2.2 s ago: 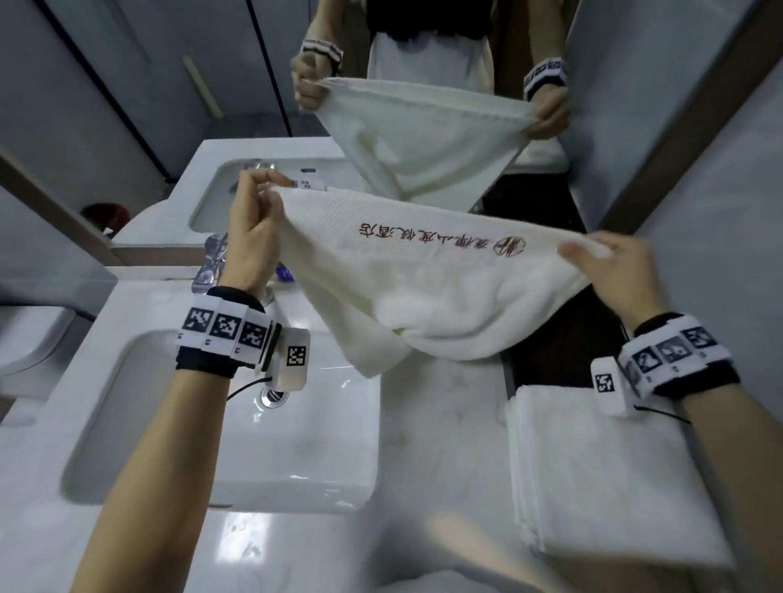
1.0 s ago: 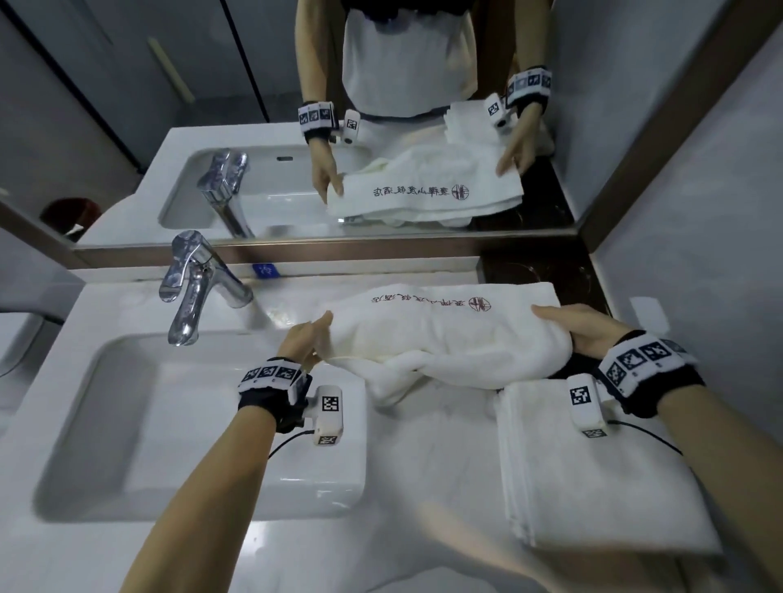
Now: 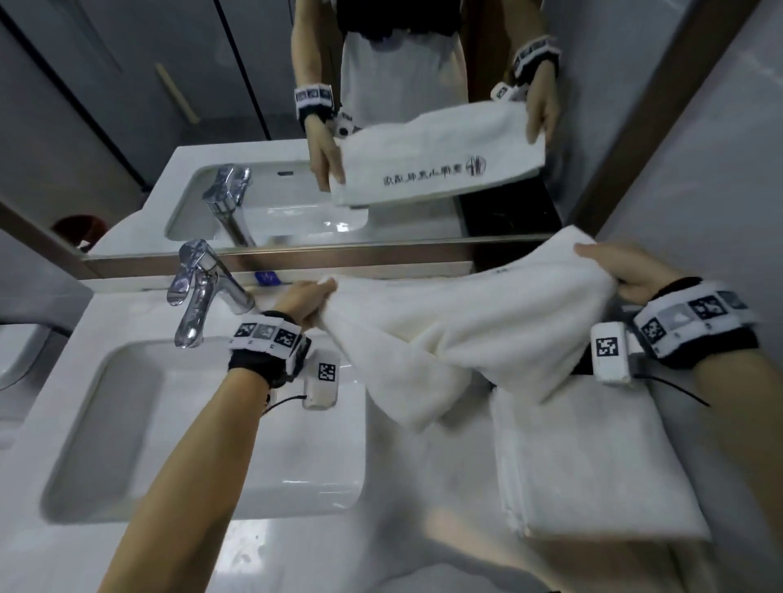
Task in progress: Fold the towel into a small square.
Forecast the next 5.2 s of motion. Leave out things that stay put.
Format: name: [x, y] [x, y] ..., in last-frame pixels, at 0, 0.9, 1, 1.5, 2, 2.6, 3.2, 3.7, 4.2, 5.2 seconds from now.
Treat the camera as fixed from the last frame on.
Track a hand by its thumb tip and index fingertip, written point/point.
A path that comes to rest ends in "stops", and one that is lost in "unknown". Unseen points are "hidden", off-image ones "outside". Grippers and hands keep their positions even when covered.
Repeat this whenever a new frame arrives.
white towel with red logo: [459, 324] [461, 328] [462, 330] [470, 333] [481, 382] [479, 372] [476, 368] [476, 364] [471, 362] [476, 374]
left hand: [336, 283]/[337, 297] [452, 393]/[462, 373] [439, 384]/[454, 378] [286, 349]/[303, 349] [336, 395]/[339, 392] [364, 322]/[350, 319] [363, 292]/[352, 294] [372, 312]/[360, 329] [343, 334]/[347, 343] [364, 424]/[343, 418]
right hand: [573, 245]/[569, 249] [514, 372]/[518, 362] [523, 355]/[530, 352] [632, 266]/[631, 264] [608, 401]/[628, 417] [546, 298]/[570, 288] [548, 275]/[553, 280] [558, 275]/[562, 300] [571, 325]/[574, 335] [608, 403]/[621, 391]

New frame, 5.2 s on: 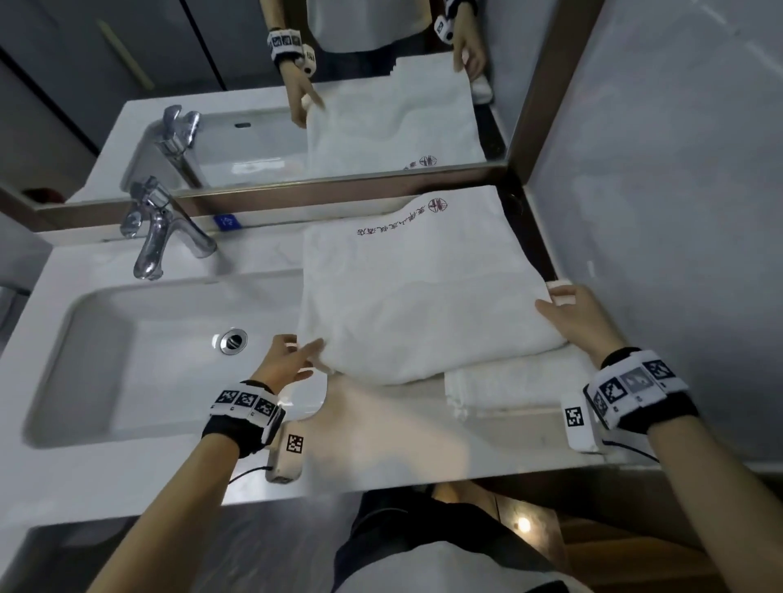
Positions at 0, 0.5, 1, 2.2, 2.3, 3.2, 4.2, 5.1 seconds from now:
white towel with red logo: [422, 287] [422, 291] [421, 302] [416, 286] [414, 280] [402, 234] [405, 253] [411, 250]
left hand: [323, 340]/[305, 340] [348, 358]/[337, 361] [313, 399]/[306, 397] [295, 365]/[295, 358] [286, 344]/[286, 347] [286, 212]/[287, 224] [316, 244]/[306, 248] [301, 294]/[313, 284]
right hand: [536, 300]/[550, 292] [532, 333]/[540, 341] [553, 331]/[565, 323] [565, 305]/[555, 291] [560, 286]/[554, 276] [507, 162]/[508, 175] [470, 209]/[476, 215] [538, 239]/[522, 237]

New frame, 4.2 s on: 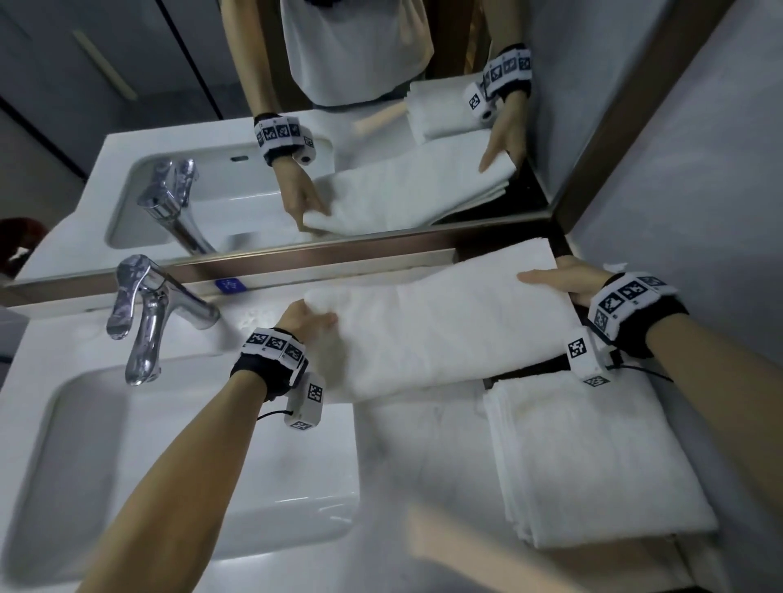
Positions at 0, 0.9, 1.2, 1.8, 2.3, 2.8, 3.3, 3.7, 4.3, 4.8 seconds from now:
white towel with red logo: [440, 324] [450, 325] [452, 322] [458, 309] [459, 324] stops
left hand: [336, 314]/[325, 318] [324, 381]/[337, 367] [373, 393]/[367, 359] [318, 328]/[330, 321] [346, 386]/[356, 375] [386, 397]/[381, 369] [354, 387]/[369, 374] [414, 326]/[407, 290] [410, 315]/[398, 281] [426, 314]/[422, 283]
right hand: [516, 277]/[519, 278] [597, 310]/[576, 306] [547, 318]/[577, 332] [575, 277]/[579, 263] [582, 311]/[574, 302] [552, 306]/[566, 319] [556, 321]/[575, 321] [499, 302]/[498, 262] [498, 290]/[496, 260] [535, 295]/[566, 266]

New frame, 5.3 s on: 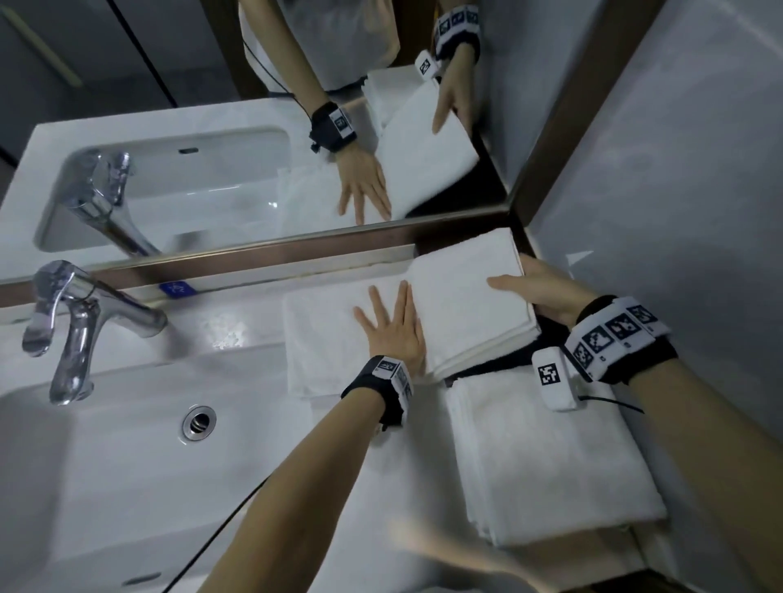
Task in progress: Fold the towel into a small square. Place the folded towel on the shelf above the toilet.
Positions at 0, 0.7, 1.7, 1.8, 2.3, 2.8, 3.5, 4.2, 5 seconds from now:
white towel with red logo: [422, 320] [424, 308] [357, 331] [359, 327] [355, 326] [357, 330] [349, 328] [342, 422] [556, 436]
left hand: [415, 320]/[406, 289] [421, 321]/[411, 289] [318, 320]/[295, 319] [331, 319]/[298, 315] [304, 302]/[296, 315] [316, 322]/[311, 288] [331, 331]/[324, 298] [309, 423]/[292, 444] [501, 437]/[479, 441]
right hand: [487, 282]/[481, 267] [456, 261]/[447, 236] [385, 303]/[385, 276] [387, 316]/[391, 283] [379, 338]/[390, 289] [368, 368]/[389, 305] [356, 322]/[364, 286] [376, 404]/[393, 381] [637, 433]/[658, 394]

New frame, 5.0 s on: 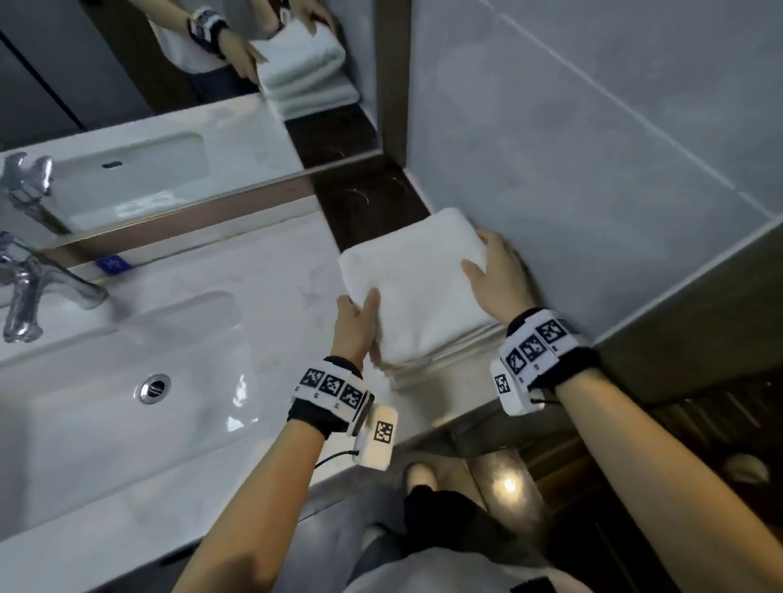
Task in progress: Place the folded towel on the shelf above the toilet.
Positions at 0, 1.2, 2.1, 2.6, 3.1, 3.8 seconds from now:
white towel with red logo: [416, 281] [293, 344] [300, 345] [284, 359] [181, 501] outside
stack of folded white towels: [431, 348] [315, 390] [319, 377] [312, 391] [228, 508] outside
left hand: [374, 288]/[366, 304] [263, 359]/[243, 378] [267, 348]/[204, 357] [242, 377]/[256, 382] [140, 571]/[162, 546] outside
right hand: [466, 262]/[479, 236] [323, 338]/[331, 292] [336, 326]/[356, 291] [324, 344]/[336, 354] [230, 449]/[239, 451] outside

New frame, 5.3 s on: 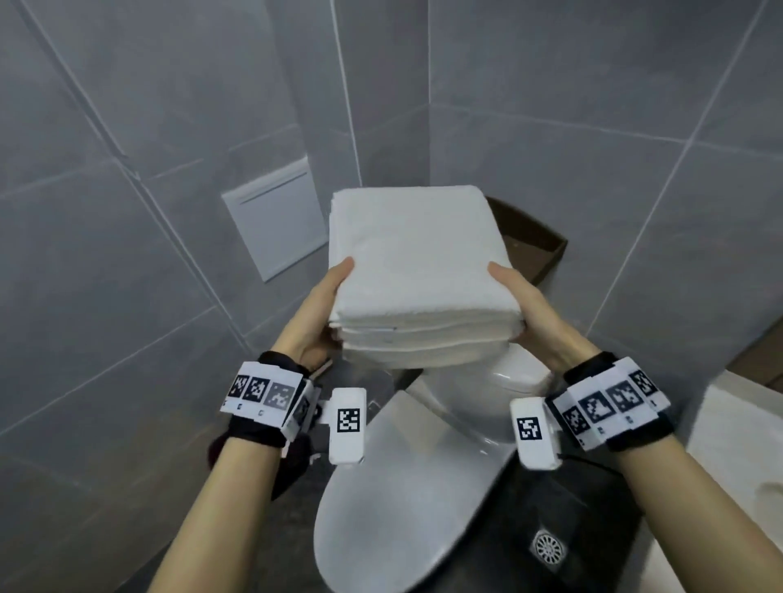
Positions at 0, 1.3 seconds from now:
white towel with red logo: [418, 253] [438, 201]
stack of folded white towels: [422, 320] [455, 238]
left hand: [354, 259]/[381, 270] [424, 216]/[426, 234]
right hand: [485, 265]/[460, 271] [477, 184]/[469, 196]

